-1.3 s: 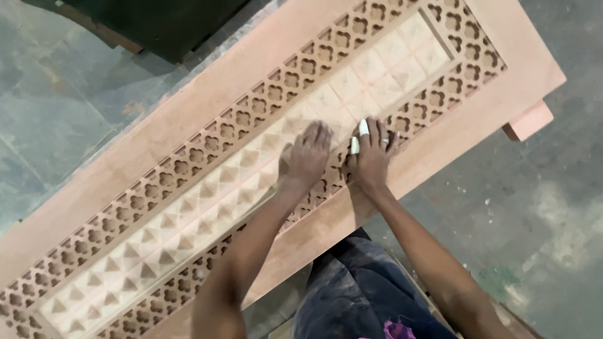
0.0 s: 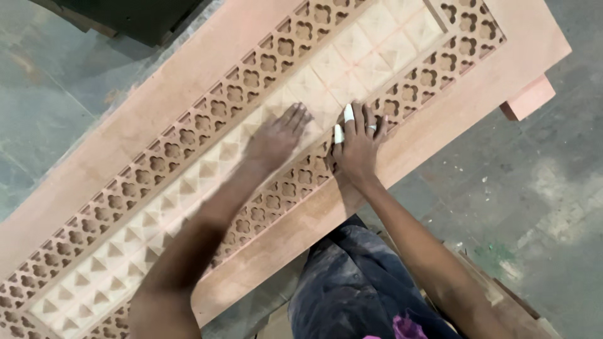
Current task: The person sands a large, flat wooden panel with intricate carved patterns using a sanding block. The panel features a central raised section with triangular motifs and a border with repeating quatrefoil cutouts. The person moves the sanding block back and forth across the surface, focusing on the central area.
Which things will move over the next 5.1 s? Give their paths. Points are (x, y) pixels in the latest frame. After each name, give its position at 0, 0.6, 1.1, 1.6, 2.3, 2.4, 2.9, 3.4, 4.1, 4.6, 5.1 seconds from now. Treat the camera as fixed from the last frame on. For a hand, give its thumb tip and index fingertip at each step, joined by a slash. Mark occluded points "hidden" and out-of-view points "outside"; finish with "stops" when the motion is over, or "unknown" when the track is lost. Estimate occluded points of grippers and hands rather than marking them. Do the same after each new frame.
small grey sandpaper piece: (303, 115) (282, 90) (307, 118) (307, 114) (307, 109) (307, 108) (310, 116) (289, 102) (305, 135) (301, 88) (286, 105)
left hand: (303, 126)/(310, 106) (294, 127)/(296, 107) (296, 130)/(314, 118) (302, 120)/(308, 113) (308, 123)/(317, 120) (307, 117)/(310, 109) (296, 133)/(309, 114) (278, 130)/(297, 108) (297, 145)/(304, 128) (303, 106)/(304, 104) (286, 91)/(285, 86)
right hand: (339, 130)/(351, 109) (339, 133)/(351, 111) (339, 133)/(351, 112) (341, 135)/(354, 112) (340, 132)/(355, 110) (339, 132)/(354, 109) (338, 134)/(354, 112) (339, 136)/(354, 115) (326, 117)/(340, 93) (305, 99)/(300, 91) (295, 115)/(272, 90)

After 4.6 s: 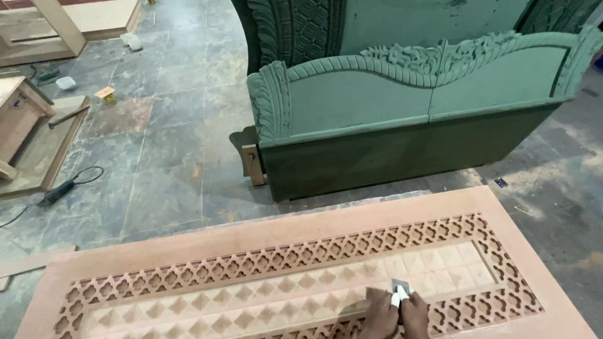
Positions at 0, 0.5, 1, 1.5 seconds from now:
small grey sandpaper piece: (400, 288) (384, 293) (381, 308) (381, 308)
left hand: (398, 301)/(397, 301) (388, 284)/(387, 280) (375, 312)/(366, 296) outside/(350, 323)
right hand: (401, 297)/(397, 290) (390, 304)/(381, 277) (392, 306)/(377, 291) (391, 311)/(376, 299)

